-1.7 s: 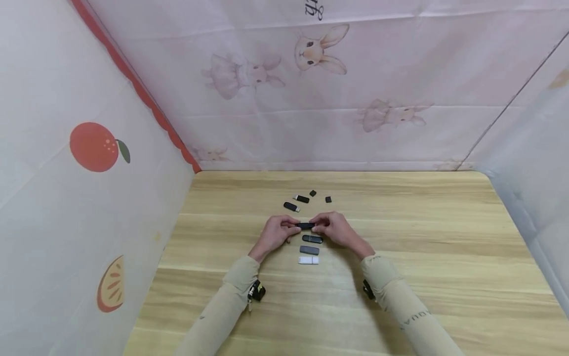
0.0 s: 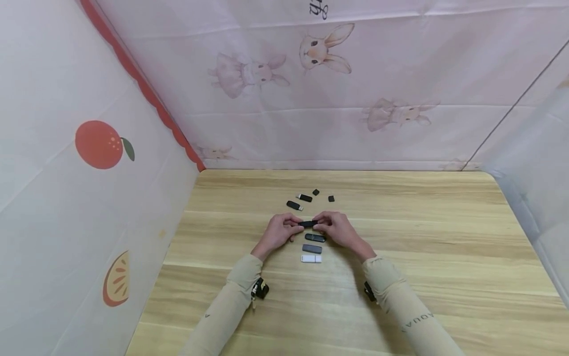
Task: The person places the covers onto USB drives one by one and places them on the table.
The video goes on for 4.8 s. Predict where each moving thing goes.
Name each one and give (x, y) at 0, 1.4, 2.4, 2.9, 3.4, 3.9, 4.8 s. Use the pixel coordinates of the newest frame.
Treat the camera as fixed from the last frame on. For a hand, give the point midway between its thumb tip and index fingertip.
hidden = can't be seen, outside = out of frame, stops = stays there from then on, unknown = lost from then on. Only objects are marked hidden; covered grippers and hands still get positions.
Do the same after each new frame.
left hand: (300, 225) (299, 222) (297, 224) (288, 221) (289, 217) (298, 199) (302, 200)

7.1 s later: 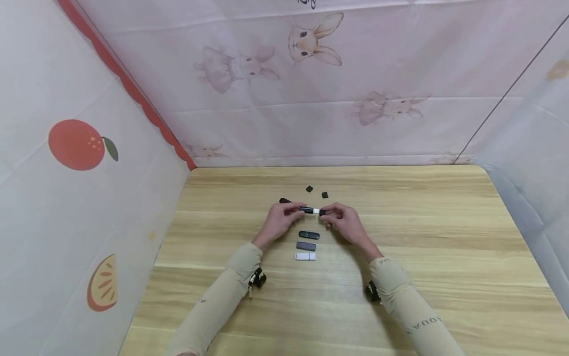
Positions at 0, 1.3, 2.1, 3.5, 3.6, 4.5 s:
glossy black USB drive with green trim: (309, 211) (309, 217) (311, 222) stops
glossy black USB cap: (323, 212) (319, 217) (319, 222) stops
left hand: (302, 210) (304, 216) (303, 222) (282, 219) (281, 220) (286, 220)
right hand: (317, 214) (313, 219) (313, 222) (311, 205) (309, 203) (306, 189)

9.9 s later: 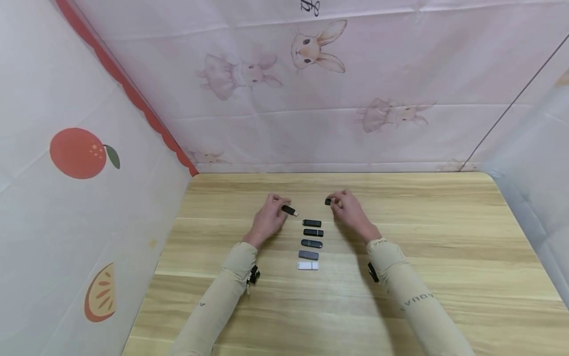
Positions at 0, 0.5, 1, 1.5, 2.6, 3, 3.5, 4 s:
black USB drive with rounded end: (289, 210) (289, 210) (289, 210) (289, 212) (305, 211) (306, 210) (308, 211) (311, 211)
small black USB cap: (328, 202) (325, 205) (327, 208) (329, 208) (319, 209) stops
left hand: (285, 207) (285, 208) (284, 209) (285, 211) (299, 212) (301, 211) (303, 210) (306, 211)
right hand: (326, 201) (324, 203) (325, 206) (323, 209) (314, 212) stops

